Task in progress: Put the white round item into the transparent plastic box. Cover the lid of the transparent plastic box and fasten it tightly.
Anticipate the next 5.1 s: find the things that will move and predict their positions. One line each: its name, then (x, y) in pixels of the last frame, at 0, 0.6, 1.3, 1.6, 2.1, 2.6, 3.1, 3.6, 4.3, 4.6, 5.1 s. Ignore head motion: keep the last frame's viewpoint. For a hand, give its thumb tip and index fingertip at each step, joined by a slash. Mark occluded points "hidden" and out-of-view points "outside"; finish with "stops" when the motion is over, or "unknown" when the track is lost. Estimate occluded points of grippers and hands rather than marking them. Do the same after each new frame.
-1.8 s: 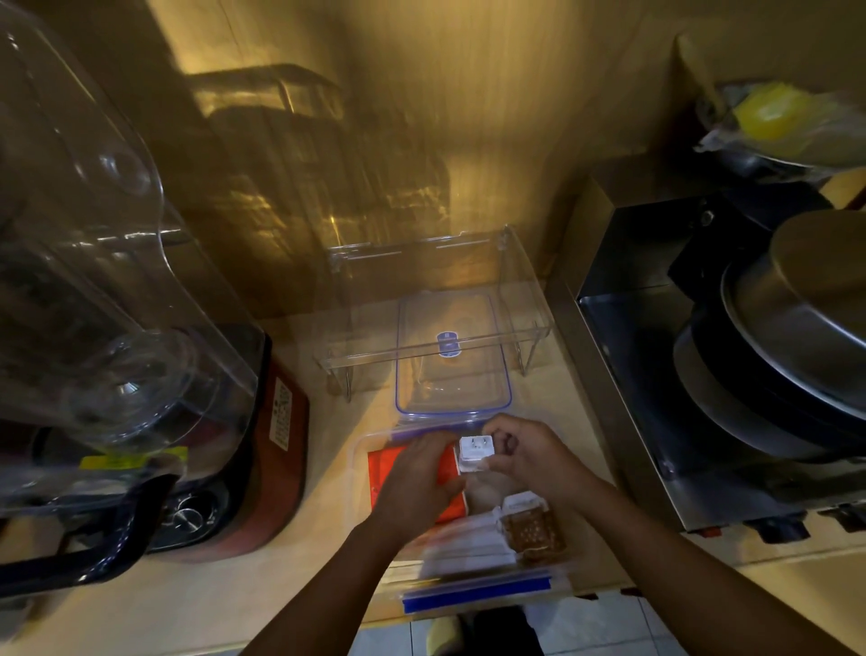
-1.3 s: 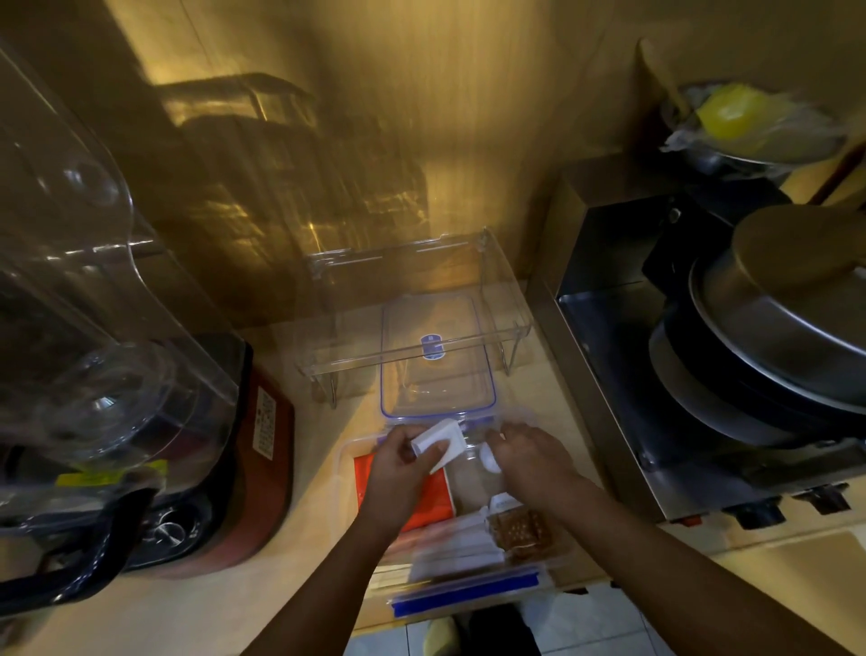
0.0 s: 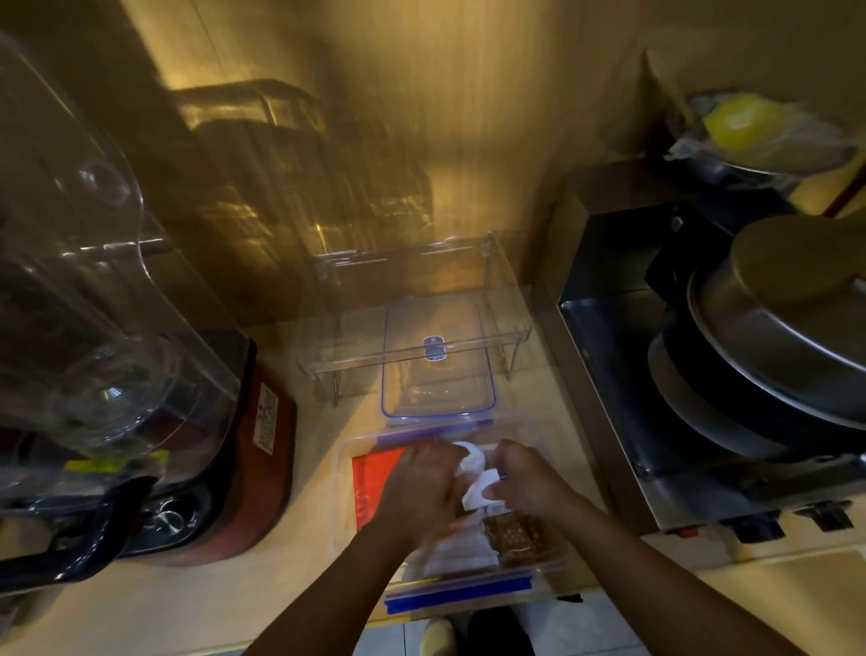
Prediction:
white round item: (470, 456) (471, 456) (463, 458) (463, 458) (463, 458) (463, 458) (463, 458) (463, 458) (452, 434) (449, 435) (439, 436)
white square plug adapter: (482, 491) (479, 484) (471, 491) (471, 491) (471, 491) (471, 491) (471, 491) (471, 491) (462, 464) stops
transparent lid with blue rim: (436, 356) (436, 356) (436, 356) (438, 350) (443, 354) (463, 427) (437, 471) (444, 476) (436, 447) (436, 461) (434, 467)
transparent plastic box with blue latches: (449, 514) (449, 514) (449, 514) (449, 514) (449, 514) (449, 514) (449, 514) (450, 511) (441, 479) (440, 483) (436, 485)
left hand: (470, 470)/(468, 449) (479, 489)/(470, 445) (400, 392)/(366, 378) (399, 389)/(372, 382) (395, 382)/(404, 395) (356, 393)/(370, 397) (352, 492)/(314, 514) (358, 501)/(348, 478) (353, 469)/(341, 449) (354, 494)/(329, 467) (344, 508)/(320, 468)
right hand: (480, 489)/(486, 461) (470, 487)/(474, 460) (493, 381)/(502, 383) (476, 387)/(481, 390) (511, 372)/(504, 362) (564, 396)/(553, 378) (506, 418)/(523, 385) (500, 451)/(530, 409) (495, 426)/(507, 403) (501, 437)/(517, 404) (498, 445)/(522, 398)

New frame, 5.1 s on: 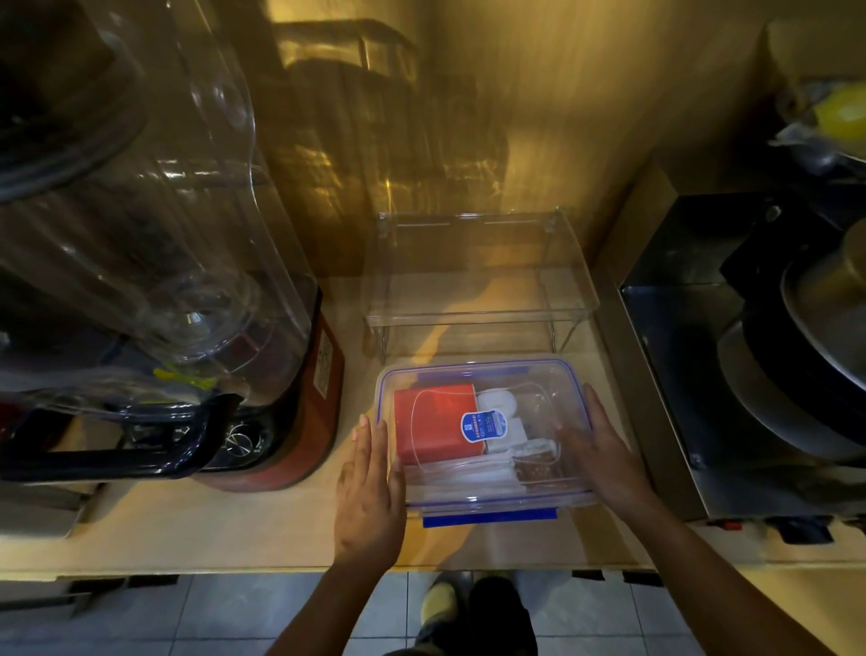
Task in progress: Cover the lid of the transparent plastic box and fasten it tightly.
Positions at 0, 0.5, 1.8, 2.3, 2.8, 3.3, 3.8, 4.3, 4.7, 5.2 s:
white round item: (497, 404) (497, 404) (497, 404) (497, 404) (497, 404) (497, 404) (497, 404) (488, 399) (488, 381) (505, 217)
white square plug adapter: (507, 434) (507, 434) (507, 434) (507, 434) (507, 434) (507, 434) (507, 434) (497, 432) (494, 417) (513, 250)
transparent lid with blue rim: (484, 430) (478, 439) (477, 425) (476, 425) (477, 426) (475, 426) (472, 423) (473, 425) (468, 401) (485, 200)
transparent plastic box with blue latches: (486, 446) (476, 440) (476, 440) (476, 440) (476, 440) (476, 440) (476, 440) (475, 440) (471, 422) (491, 258)
left hand: (396, 456)/(378, 415) (477, 449)/(452, 402) (474, 433)/(453, 387) (451, 544)/(490, 466) (479, 511)/(513, 455) (491, 513)/(515, 462) (476, 452)/(484, 414) (392, 427)/(376, 421) (360, 404)/(366, 403) (339, 218)/(330, 192)
right hand: (551, 416)/(576, 375) (538, 422)/(560, 376) (480, 363)/(489, 349) (480, 363)/(490, 347) (480, 363)/(487, 345) (450, 366)/(457, 346) (475, 365)/(482, 342) (550, 398)/(549, 411) (565, 382)/(562, 388) (634, 179)/(620, 176)

